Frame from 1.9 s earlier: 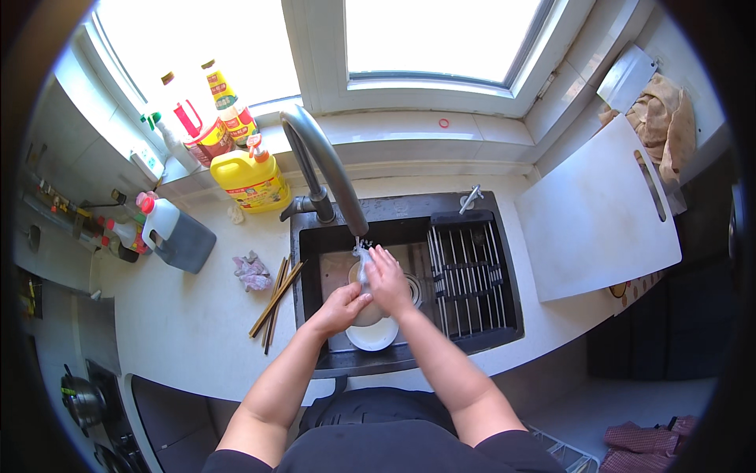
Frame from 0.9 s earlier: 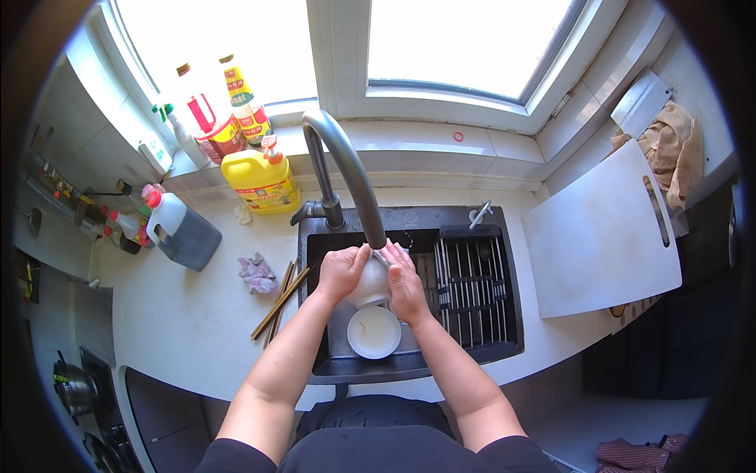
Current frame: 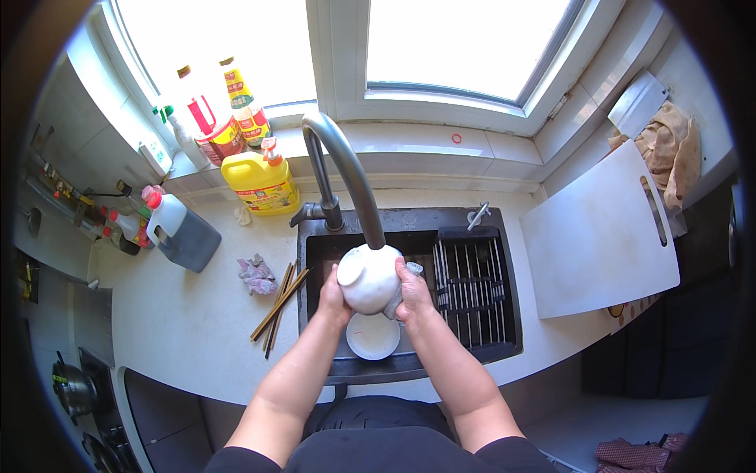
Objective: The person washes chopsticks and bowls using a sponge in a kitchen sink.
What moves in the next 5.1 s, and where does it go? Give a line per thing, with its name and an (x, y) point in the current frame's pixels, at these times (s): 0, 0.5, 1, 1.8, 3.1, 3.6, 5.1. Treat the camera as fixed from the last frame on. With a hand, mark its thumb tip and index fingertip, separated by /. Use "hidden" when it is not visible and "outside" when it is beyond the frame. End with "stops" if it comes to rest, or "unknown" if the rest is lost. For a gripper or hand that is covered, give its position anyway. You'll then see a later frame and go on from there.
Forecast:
white bowl with blue rim: (370, 279) (371, 268) (396, 275) (375, 276) (374, 289) (373, 291) (372, 282)
grey scouring sponge cloth: (403, 290) (391, 295) (410, 312) (420, 291) (388, 271) (369, 279) hidden
left hand: (336, 263)/(357, 260) (354, 276)/(335, 264) (369, 282)/(376, 276) (373, 287)/(373, 276) (375, 304)/(377, 288) (373, 302)/(375, 289) (345, 297)/(354, 283)
right hand: (399, 258)/(386, 260) (403, 260)/(387, 259) (434, 275)/(408, 264) (444, 278)/(422, 271) (387, 265)/(388, 258) (373, 277)/(376, 268) (402, 253)/(384, 259)

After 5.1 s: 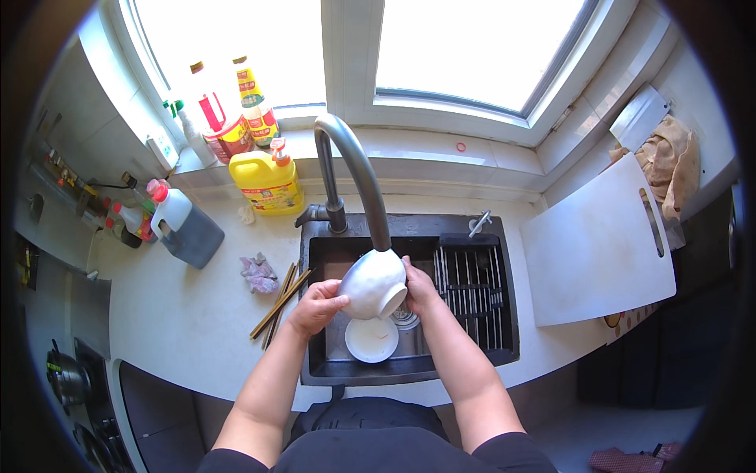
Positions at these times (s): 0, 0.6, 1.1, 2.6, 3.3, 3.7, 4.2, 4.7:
white bowl with blue rim: (373, 285) (368, 285) (370, 289) (362, 292) (367, 298) (364, 299) stops
grey scouring sponge cloth: hidden (407, 274) (402, 287) (374, 301) (389, 306) (380, 307) (371, 319) (364, 294)
left hand: (348, 298)/(357, 285) (341, 256)/(359, 257) (348, 256)/(371, 261) (340, 286)/(349, 280) (351, 300)/(355, 285) (340, 301)/(352, 281) (343, 314)/(340, 291) (336, 310)/(352, 296)
right hand: (404, 257)/(386, 262) (396, 266)/(383, 266) (383, 287)/(375, 286) (368, 326)/(357, 314) (382, 329)/(376, 322) (375, 327)/(366, 318) (362, 338)/(350, 327) (376, 303)/(362, 300)

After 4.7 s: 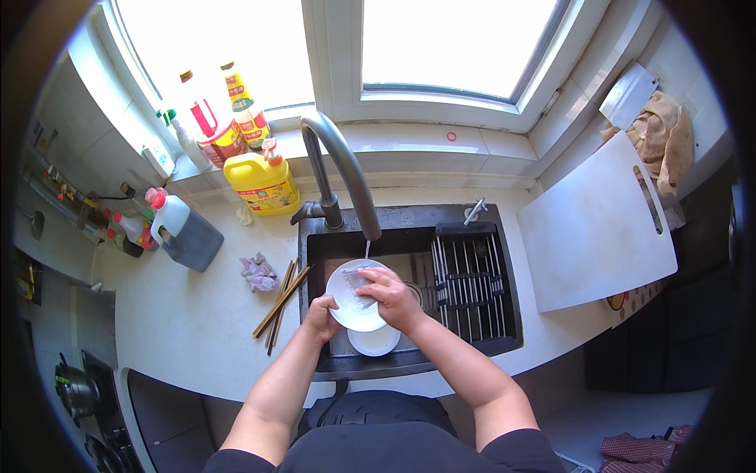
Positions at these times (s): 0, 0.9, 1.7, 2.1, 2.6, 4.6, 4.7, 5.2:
white bowl with blue rim: (359, 294) (373, 297) (371, 294) (367, 291) (358, 278) (360, 267) (360, 268) (377, 296)
grey scouring sponge cloth: (361, 286) (354, 287) (351, 306) (385, 260) (347, 304) (400, 270) (401, 270) (401, 310)
left hand: (336, 305)/(351, 290) (335, 278)/(361, 279) (331, 278)/(358, 282) (339, 276)/(355, 280) (337, 270)/(335, 260) (338, 260)/(351, 255) (341, 261)/(354, 256) (371, 311)/(373, 304)
right hand: (374, 295)/(360, 292) (356, 284)/(361, 281) (361, 317)/(357, 310) (369, 275)/(369, 266) (357, 331)/(341, 303) (401, 266)/(394, 262) (402, 267)/(395, 263) (401, 291)/(394, 290)

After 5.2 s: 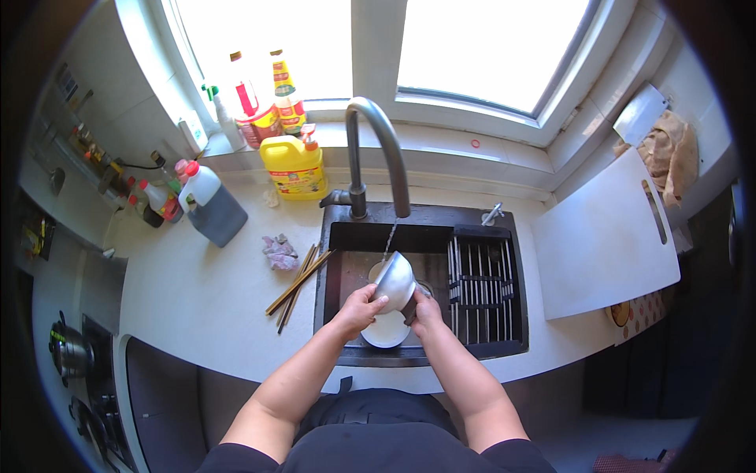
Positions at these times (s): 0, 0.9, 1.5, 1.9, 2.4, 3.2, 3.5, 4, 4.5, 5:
white bowl with blue rim: (395, 283) (302, 319) (289, 307) stops
white bowl with blue rim: (385, 328) (385, 328) (382, 322) (378, 319) (383, 265) (384, 275) (380, 266) (386, 271) (382, 265) (385, 262)
grey scouring sponge cloth: (413, 304) (384, 330) (390, 341) (382, 322) (370, 289) (383, 292) (365, 293) (368, 296) (366, 292) (387, 268)
left hand: (386, 298)/(389, 292) (316, 356)/(317, 351) (360, 342)/(357, 325) (359, 302)/(360, 319) (370, 269)/(366, 268) (368, 280)/(371, 272) (362, 277)/(363, 263) (366, 285)/(363, 263) (361, 278)/(354, 263) (363, 272)/(356, 252)
right hand: (416, 286)/(409, 284) (396, 335)/(390, 331) (394, 350)/(394, 348) (378, 326)/(379, 317) (364, 298)/(363, 288) (389, 309)/(381, 300) (365, 304)/(362, 291) (360, 308)/(361, 294) (367, 300)/(365, 291) (391, 291)/(385, 275)

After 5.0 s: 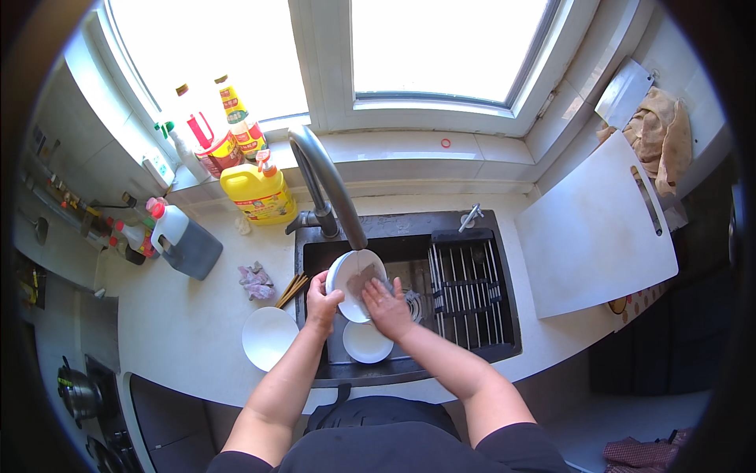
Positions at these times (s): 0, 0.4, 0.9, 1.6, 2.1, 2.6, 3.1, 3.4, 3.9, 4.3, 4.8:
white bowl with blue rim: (357, 285) (356, 295) (354, 286) (352, 287) (358, 294) (351, 297) (356, 302) (357, 296) (355, 300) (362, 289) (362, 287)
grey scouring sponge cloth: (365, 285) (363, 297) (344, 313) (353, 303) (346, 318) (356, 314) (368, 300) (352, 321) (376, 306) (402, 279) (370, 279)
left hand: (338, 294)/(331, 273) (335, 297)/(336, 282) (331, 295)/(329, 277) (331, 298)/(327, 276) (337, 303)/(335, 289) (330, 301)/(337, 288) (330, 305)/(337, 288) (339, 307)/(333, 295) (328, 294)/(344, 285) (331, 264)/(356, 270) (342, 277)/(345, 292)
right hand: (371, 308)/(363, 293) (371, 317)/(360, 305) (335, 322)/(335, 310) (360, 327)/(345, 309) (347, 325)/(345, 318) (364, 329)/(357, 324) (373, 320)/(366, 315) (353, 330)/(353, 327) (385, 320)/(378, 318) (386, 287)/(380, 281) (366, 290)/(368, 274)

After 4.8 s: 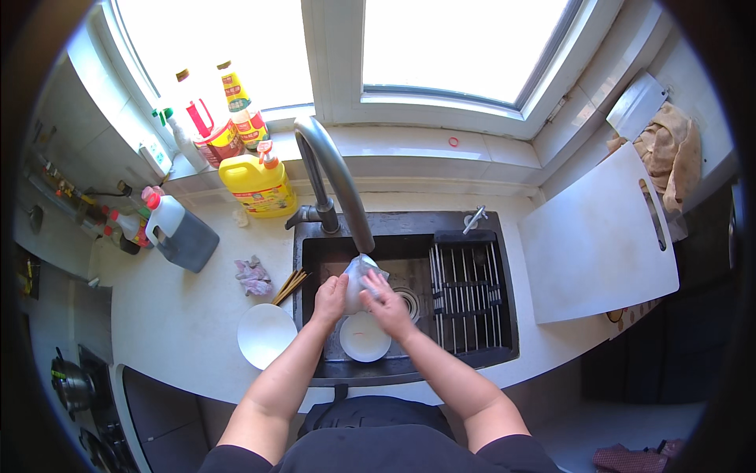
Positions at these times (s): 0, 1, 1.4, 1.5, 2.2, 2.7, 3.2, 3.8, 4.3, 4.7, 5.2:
white bowl with blue rim: (363, 285) (353, 282) (360, 287) (359, 284) (353, 275) (348, 275) (350, 283) (353, 299) (351, 287) stops
grey scouring sponge cloth: (371, 278) (391, 271) (385, 258) (383, 258) (392, 277) (383, 278) (380, 271) (375, 284) (377, 276) stops
left hand: (342, 274)/(345, 289) (304, 271)/(330, 270) (340, 256)/(347, 265) (340, 253)/(344, 267) (305, 269)/(332, 265) (308, 262)/(335, 259) (310, 274)/(339, 267) (332, 260)/(348, 271) (315, 262)/(333, 263) (318, 260)/(335, 262) (322, 258)/(334, 261)
right hand: (367, 289)/(369, 272) (393, 261)/(374, 267) (388, 252)/(379, 262) (388, 252)/(378, 255) (398, 271)/(376, 272) (382, 269)/(379, 264) (374, 271)/(384, 258) (370, 293)/(363, 259) (368, 280)/(370, 254) (377, 280)/(374, 254) (378, 282)/(371, 251)

